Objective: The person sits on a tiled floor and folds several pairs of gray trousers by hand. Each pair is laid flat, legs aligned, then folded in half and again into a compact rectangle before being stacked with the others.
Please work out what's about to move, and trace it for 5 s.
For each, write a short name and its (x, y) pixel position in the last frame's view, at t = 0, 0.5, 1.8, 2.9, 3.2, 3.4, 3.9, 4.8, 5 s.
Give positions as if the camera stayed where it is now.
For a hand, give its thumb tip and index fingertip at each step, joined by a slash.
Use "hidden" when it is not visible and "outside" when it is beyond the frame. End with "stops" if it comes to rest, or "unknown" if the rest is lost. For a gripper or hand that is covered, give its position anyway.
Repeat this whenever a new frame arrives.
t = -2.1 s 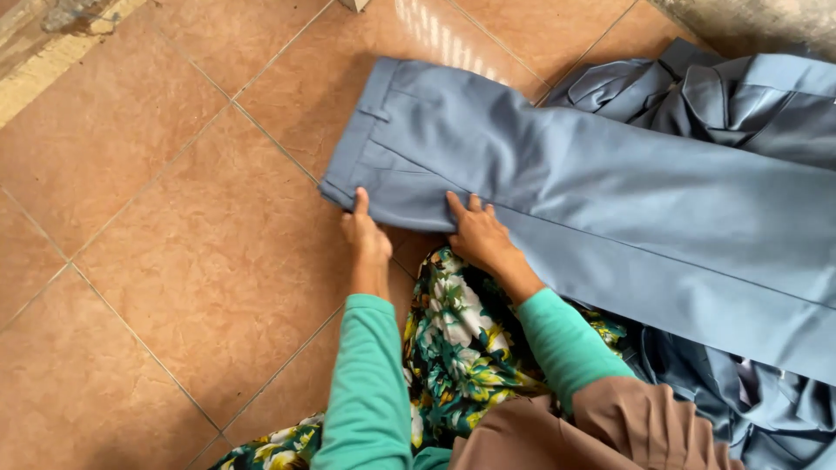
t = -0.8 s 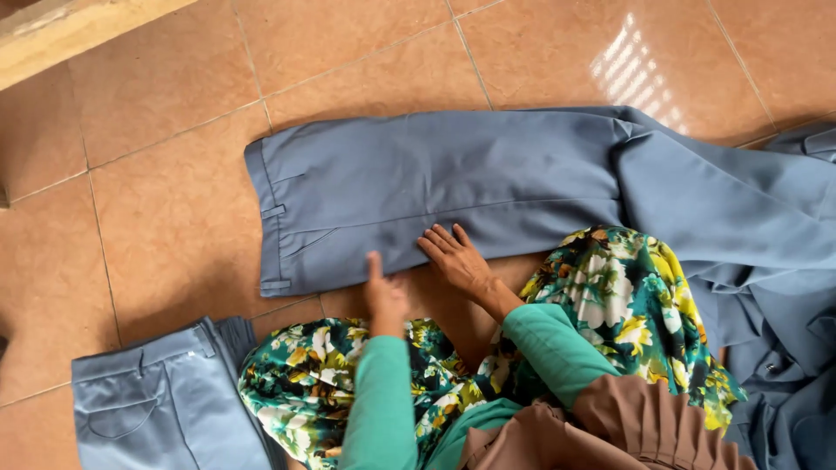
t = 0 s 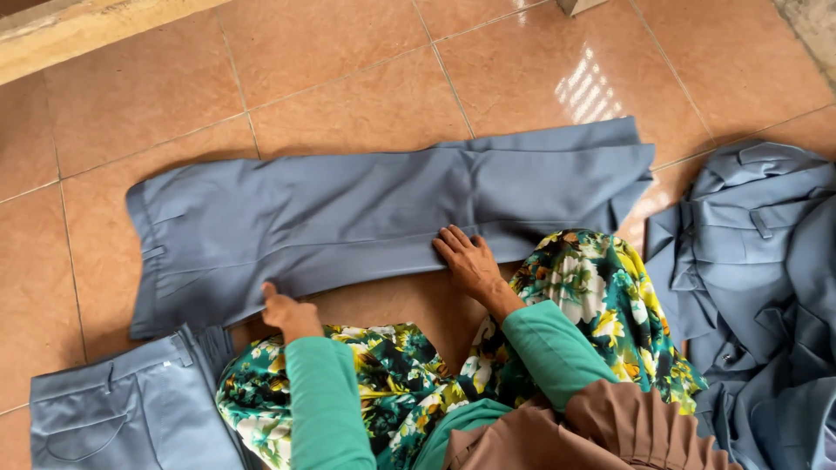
gray trousers: (385, 219) (359, 224) (316, 234) (317, 232) (322, 223) (335, 223) (335, 225) (334, 212) (333, 215)
left hand: (264, 281)/(271, 301) (385, 229)/(413, 230) (287, 280)/(301, 284) (292, 278)/(299, 291) (316, 227)/(318, 245) (331, 170)/(334, 160) (327, 165)/(321, 163) (439, 189)/(435, 166) (419, 193)/(413, 167)
right hand: (453, 263)/(435, 241) (436, 261)/(425, 239) (517, 197)/(524, 173) (503, 182)/(509, 146) (497, 187)/(511, 145) (493, 193)/(513, 143) (495, 193)/(508, 184) (454, 186)/(455, 161) (480, 177)/(490, 155)

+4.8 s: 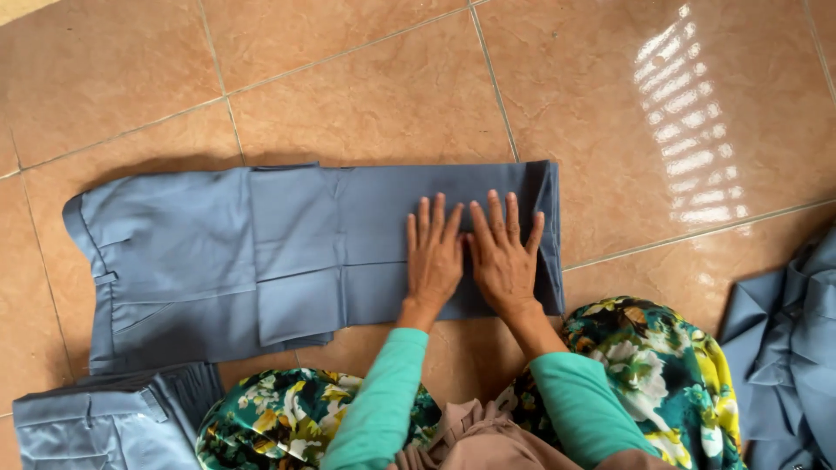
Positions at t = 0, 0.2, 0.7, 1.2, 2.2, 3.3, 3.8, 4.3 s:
gray trousers: (327, 255) (326, 255) (316, 256) (322, 252) (459, 248) (321, 248) (326, 247) (327, 251)
left hand: (457, 231)/(454, 202) (433, 229)/(427, 198) (439, 199)/(432, 169) (393, 233)/(371, 207) (578, 204)/(569, 188) (368, 247)/(349, 222) (364, 214)/(338, 191) (405, 204)/(389, 176)
right hand: (476, 232)/(482, 202) (512, 220)/(528, 191) (466, 220)/(470, 187) (542, 237)/(581, 206) (776, 161)/(787, 101) (445, 219)/(447, 199) (507, 179)/(526, 147) (511, 163)/(503, 143)

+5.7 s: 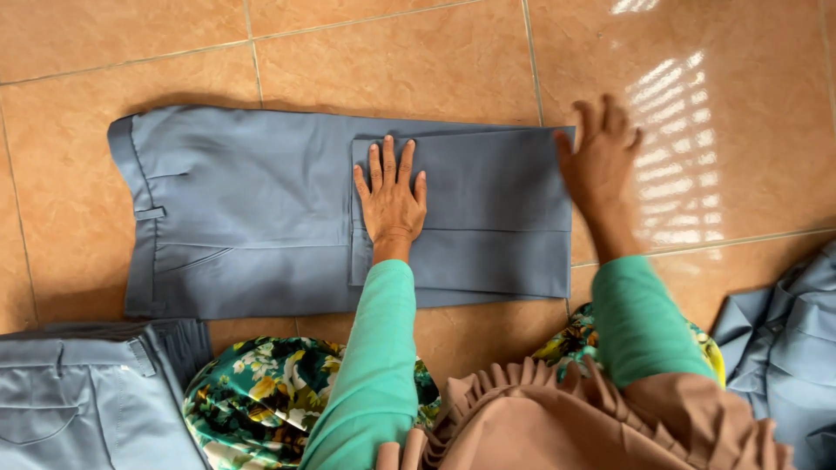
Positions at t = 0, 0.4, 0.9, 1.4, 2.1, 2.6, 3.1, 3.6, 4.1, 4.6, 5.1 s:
gray trousers: (340, 211) (338, 217) (349, 217) (460, 256) (436, 244) (423, 250) (412, 244) (415, 242) (404, 238) (419, 241) (413, 279)
left hand: (421, 175)/(409, 142) (422, 177)/(408, 144) (401, 264)/(375, 236) (511, 277)/(500, 250) (361, 258)/(345, 246) (386, 282)/(370, 249) (394, 275)/(367, 247) (395, 274)/(371, 246) (386, 270)/(361, 246) (371, 285)/(316, 277) (353, 315)/(363, 290)
right hand: (549, 140)/(568, 110) (532, 199)/(556, 168) (548, 247)/(571, 221) (656, 284)/(650, 232) (494, 265)/(508, 236) (476, 265)/(480, 233) (499, 246)/(514, 217) (484, 179)/(493, 149) (481, 265)/(493, 232) (494, 254)/(502, 217) (476, 340)/(471, 275)

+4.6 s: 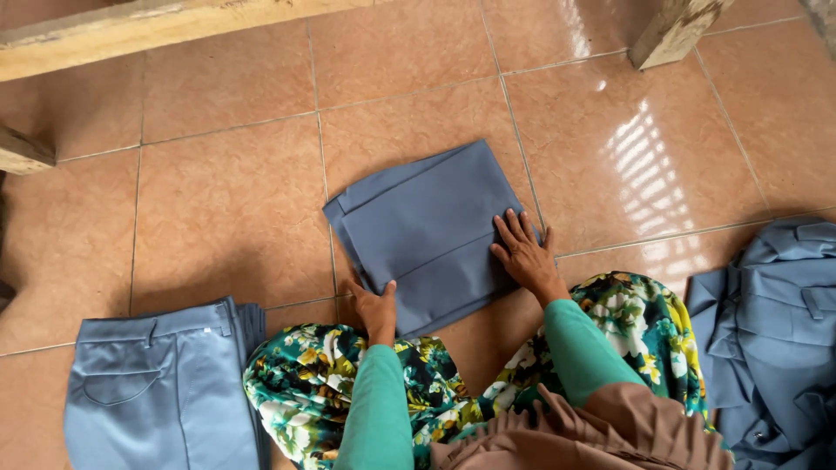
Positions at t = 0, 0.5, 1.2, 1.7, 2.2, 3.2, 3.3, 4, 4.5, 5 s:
gray trousers: (431, 238) (425, 249) (459, 220) (452, 232) (369, 274) (166, 417) (165, 420) (160, 414) stops
left hand: (392, 282)/(348, 277) (383, 266)/(388, 262) (450, 286)/(456, 321) (440, 290)/(419, 289) (300, 324)/(286, 305) outside outside (199, 394)/(152, 397) (234, 319)/(189, 316) (321, 264)/(286, 250)
right hand: (490, 248)/(495, 220) (480, 319)/(473, 265) (483, 269)/(477, 279) (506, 248)/(494, 258) (448, 208)/(459, 212) (224, 327)/(217, 293) (222, 329)/(212, 296) (205, 353)/(177, 327) (260, 299)/(242, 268) (351, 258)/(350, 223)

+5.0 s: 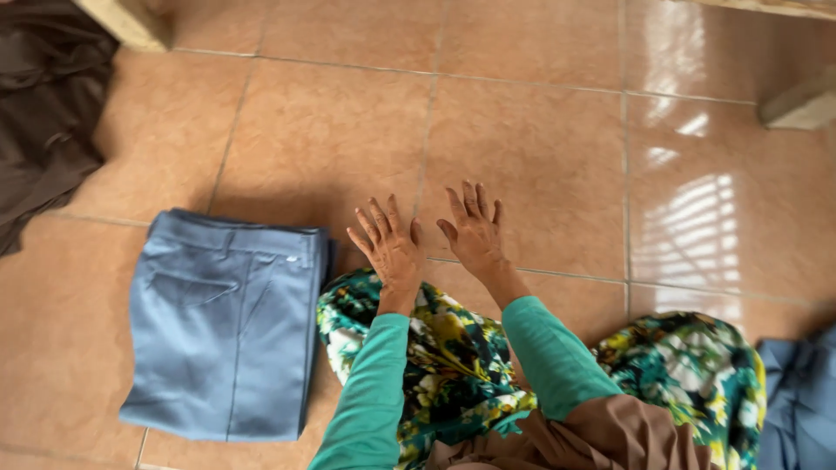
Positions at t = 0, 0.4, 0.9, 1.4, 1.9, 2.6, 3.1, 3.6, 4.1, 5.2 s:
gray trousers: hidden hidden outside outside outside outside outside outside outside (692, 296)
left hand: (416, 221)/(390, 197) (518, 227)/(501, 200) (795, 355)/(809, 319) outside outside outside outside (703, 278)/(702, 287) (675, 251)/(679, 270) (517, 174)/(518, 183)
right hand: (438, 224)/(448, 191) (537, 235)/(556, 207) (802, 371)/outside outside outside outside outside (757, 331)/(813, 297) (786, 294)/(818, 274) (607, 259)/(595, 234)

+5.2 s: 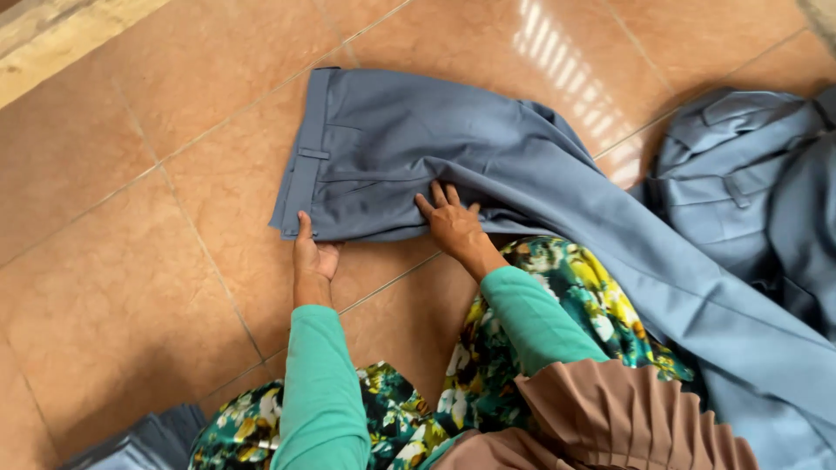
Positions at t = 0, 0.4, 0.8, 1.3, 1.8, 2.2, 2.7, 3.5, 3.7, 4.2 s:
gray trousers: (536, 196) (447, 206) (408, 231) (375, 242) (301, 275) (302, 284) (282, 291) (269, 285) (228, 288) (159, 257)
left hand: (298, 205)/(318, 202) (188, 306)/(226, 302) (259, 315)/(301, 323) (250, 309)/(281, 310) (240, 337)/(284, 332) (320, 278)/(341, 284) (242, 290)/(259, 300) (203, 304)/(239, 298) (131, 330)/(176, 317) (58, 289)/(78, 268)
right hand: (440, 218)/(418, 199) (349, 261)/(347, 265) (324, 312)/(316, 308) (401, 291)/(382, 276) (381, 281)/(373, 278) (378, 293)/(369, 285) (422, 245)/(415, 242) (366, 309)/(382, 294) (391, 245)/(402, 247) (439, 114)/(417, 116)

